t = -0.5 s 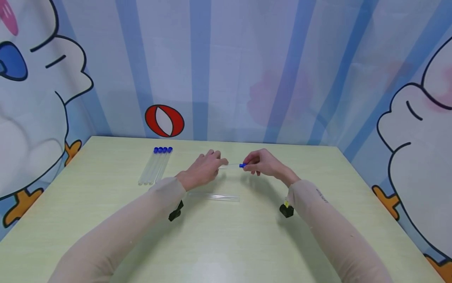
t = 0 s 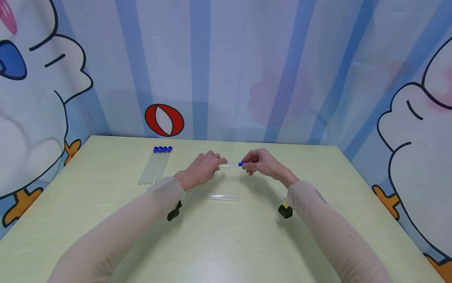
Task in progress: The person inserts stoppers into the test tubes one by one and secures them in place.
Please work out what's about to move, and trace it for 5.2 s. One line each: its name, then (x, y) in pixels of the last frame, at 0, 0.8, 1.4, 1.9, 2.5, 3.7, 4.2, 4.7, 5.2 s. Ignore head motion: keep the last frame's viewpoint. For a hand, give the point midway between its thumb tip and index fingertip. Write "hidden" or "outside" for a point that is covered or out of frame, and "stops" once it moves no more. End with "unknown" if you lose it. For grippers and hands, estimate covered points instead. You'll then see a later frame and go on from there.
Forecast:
clear test tube: (217, 165) (216, 163) (216, 162) (215, 160) (216, 159) (222, 166) (212, 161) (193, 156) (181, 156)
blue stopper: (241, 164) (239, 162) (240, 161) (241, 160) (242, 158) (243, 157) (229, 149) (208, 144) (191, 144)
left hand: (222, 165) (223, 164) (223, 164) (224, 162) (225, 161) (231, 161) (222, 157) (204, 152) (191, 150)
right hand: (240, 164) (239, 162) (240, 159) (241, 158) (242, 158) (242, 155) (247, 152) (260, 157) (275, 164)

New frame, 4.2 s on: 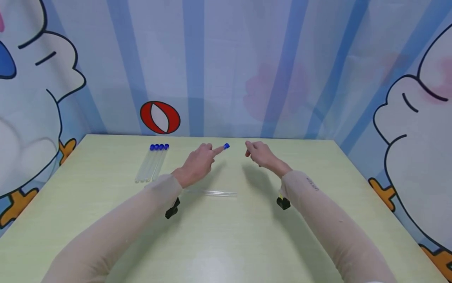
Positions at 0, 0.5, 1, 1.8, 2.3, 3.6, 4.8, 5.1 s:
clear test tube: (209, 158) (189, 154) (178, 154) hidden hidden (164, 165) stops
blue stopper: (226, 146) (204, 141) (187, 141) (176, 145) (175, 146) (171, 148) stops
left hand: (219, 154) (201, 149) (188, 147) (177, 154) (177, 155) (197, 153) (219, 191) (219, 182)
right hand: (244, 148) (257, 153) (272, 160) (282, 172) (283, 179) stops

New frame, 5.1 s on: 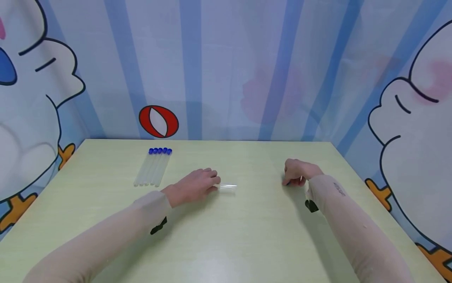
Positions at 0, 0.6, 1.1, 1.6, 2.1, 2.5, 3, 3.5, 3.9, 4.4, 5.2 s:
clear test tube: (213, 186) (210, 167) (209, 162) (210, 162) stops
blue stopper: (287, 185) (268, 171) (251, 159) (243, 159) (239, 161) (237, 161) (237, 160) stops
left hand: (217, 184) (218, 167) (215, 163) stops
right hand: (280, 179) (262, 160) (248, 159) (241, 161) (237, 161) (236, 162) (235, 160) (235, 160) (234, 159) (234, 158) (237, 156)

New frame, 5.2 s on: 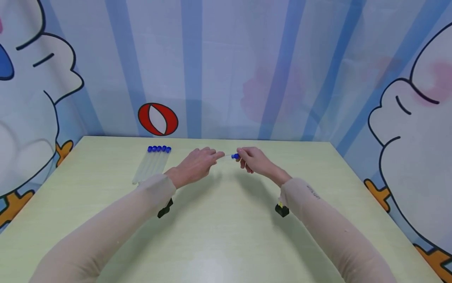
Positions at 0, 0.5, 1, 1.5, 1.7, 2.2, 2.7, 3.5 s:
clear test tube: (212, 159) (213, 159) (211, 161) (214, 162) (216, 162) (199, 157) (180, 155) hidden
blue stopper: (235, 156) (236, 155) (236, 156) (236, 154) (237, 154) (217, 144) (191, 139) (178, 150)
left hand: (220, 159) (222, 159) (223, 159) (224, 159) (227, 159) (212, 152) (191, 146) (180, 156)

